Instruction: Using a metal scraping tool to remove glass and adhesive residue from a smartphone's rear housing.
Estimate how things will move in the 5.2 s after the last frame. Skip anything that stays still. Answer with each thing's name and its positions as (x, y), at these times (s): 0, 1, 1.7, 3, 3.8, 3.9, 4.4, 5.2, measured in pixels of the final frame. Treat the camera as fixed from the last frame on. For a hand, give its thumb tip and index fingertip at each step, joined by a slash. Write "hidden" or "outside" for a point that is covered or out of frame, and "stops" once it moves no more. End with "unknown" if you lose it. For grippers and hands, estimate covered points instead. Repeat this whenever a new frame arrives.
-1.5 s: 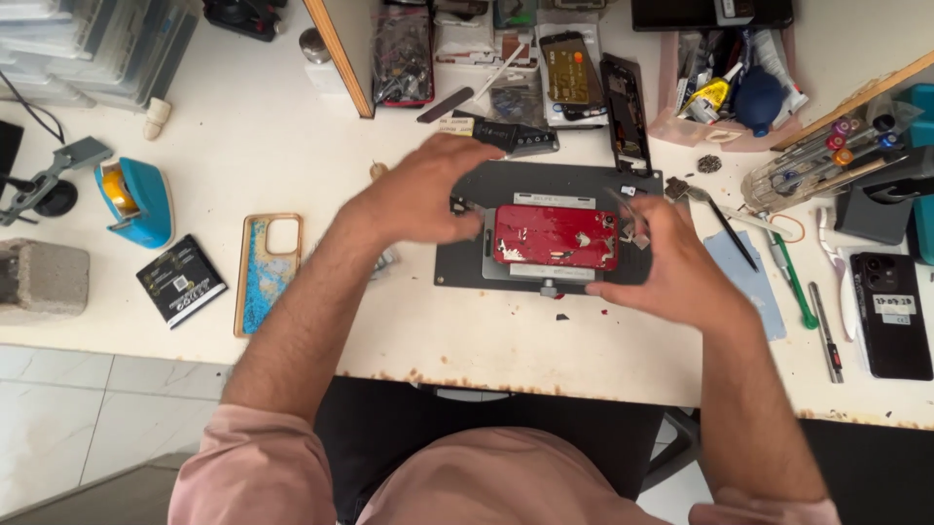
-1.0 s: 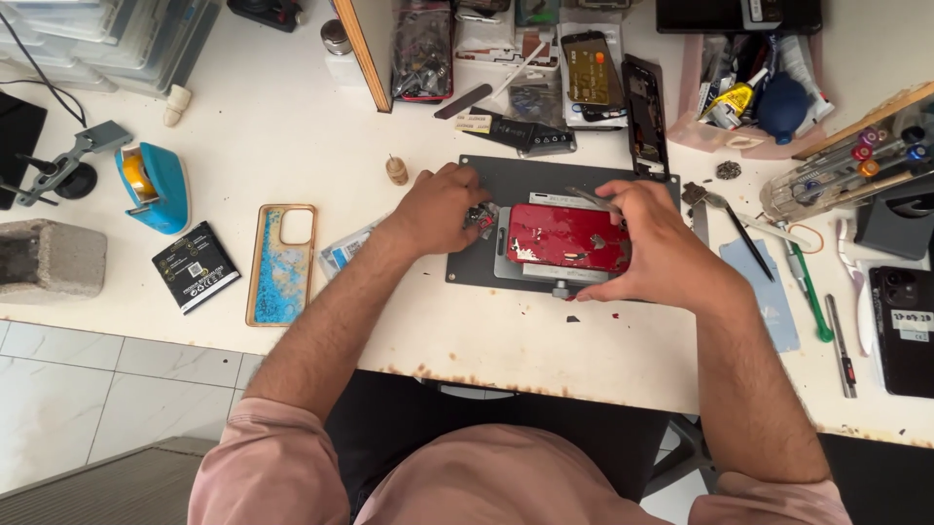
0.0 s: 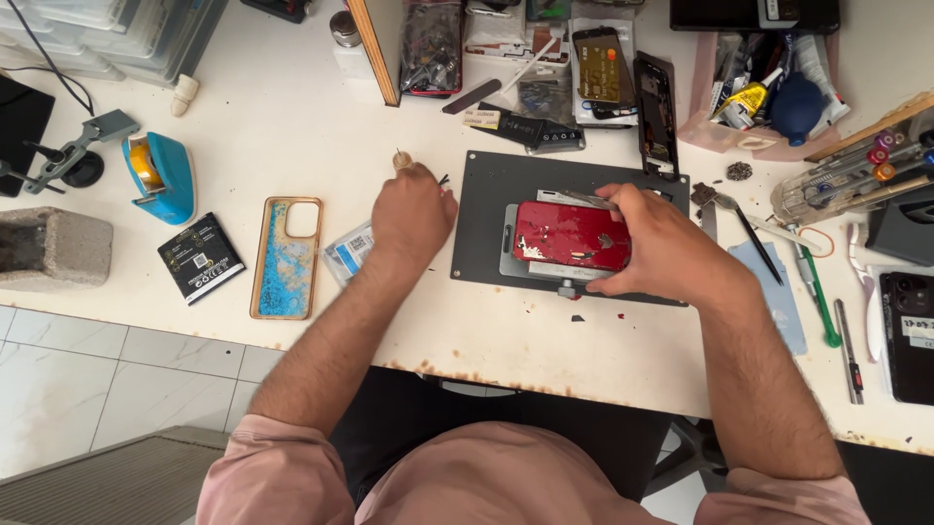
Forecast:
metal scraping blade tool: (593, 200) (562, 172) (575, 175) (606, 238) stops
red smartphone with cracked back: (575, 238) (544, 208) (556, 211) stops
gray metal phone clamp fixture: (569, 244) (541, 214) (554, 216) stops
left hand: (446, 195)/(419, 186) (512, 257)/(521, 163) (524, 259)/(535, 167) (540, 256)/(545, 161) stops
right hand: (598, 298)/(615, 228) (564, 269)/(581, 196) (576, 273)/(595, 200) (616, 243)/(612, 234) stops

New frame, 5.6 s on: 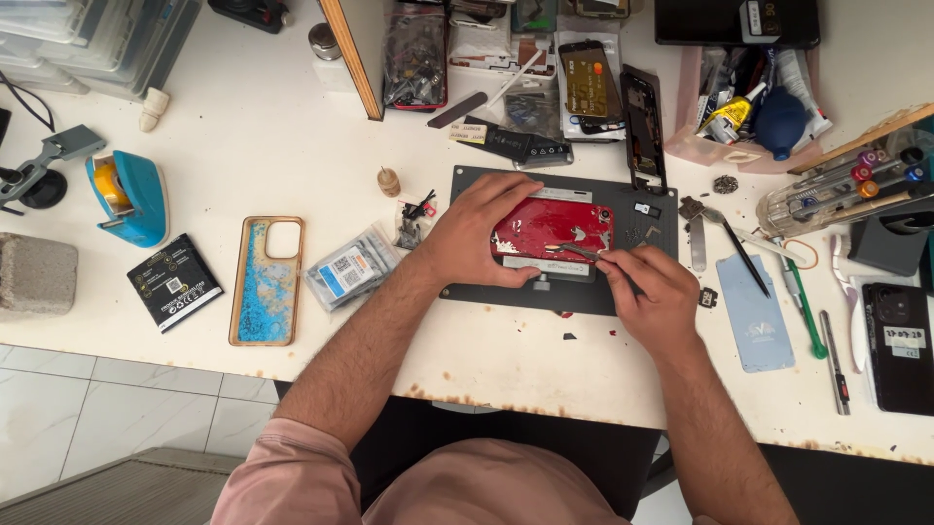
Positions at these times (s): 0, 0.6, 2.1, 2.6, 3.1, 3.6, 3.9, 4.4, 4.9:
left hand: (535, 276)/(540, 188) (534, 276)/(541, 186) (496, 231)/(499, 166) (514, 281)/(523, 179) stops

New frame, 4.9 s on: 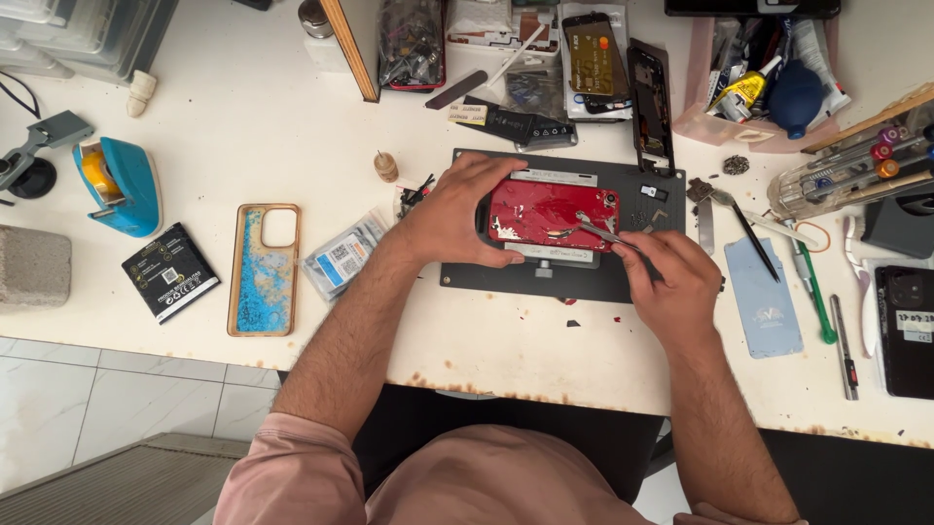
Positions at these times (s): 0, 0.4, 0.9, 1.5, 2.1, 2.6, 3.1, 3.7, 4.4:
metal scraping blade tool: (613, 239) (614, 240) (614, 240) (597, 246) (593, 246) stops
right hand: (619, 242)/(620, 235) (621, 242)/(620, 238) (622, 240)/(623, 236) (607, 252)/(608, 243) (600, 252)/(602, 243) stops

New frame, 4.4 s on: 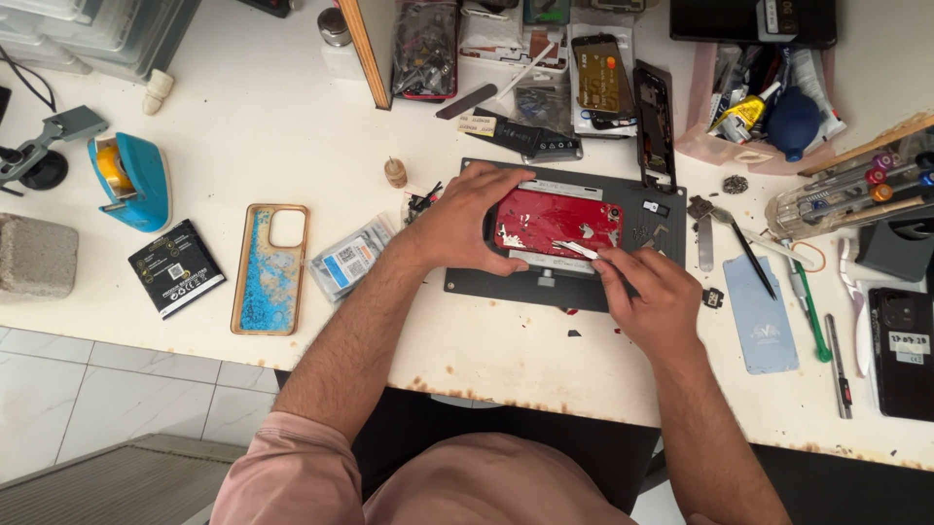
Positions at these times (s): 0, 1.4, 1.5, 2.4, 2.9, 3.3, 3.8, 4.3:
metal scraping blade tool: (593, 255) (581, 254) (580, 255) (581, 251) (589, 244) (596, 238) (602, 236) (616, 243)
left hand: (523, 271)/(533, 174) (524, 272)/(534, 175) (523, 272)/(533, 176) (525, 272)/(533, 175) (525, 273)/(534, 174) (523, 273)/(534, 175) (538, 256)/(545, 179) (554, 206)/(556, 205)

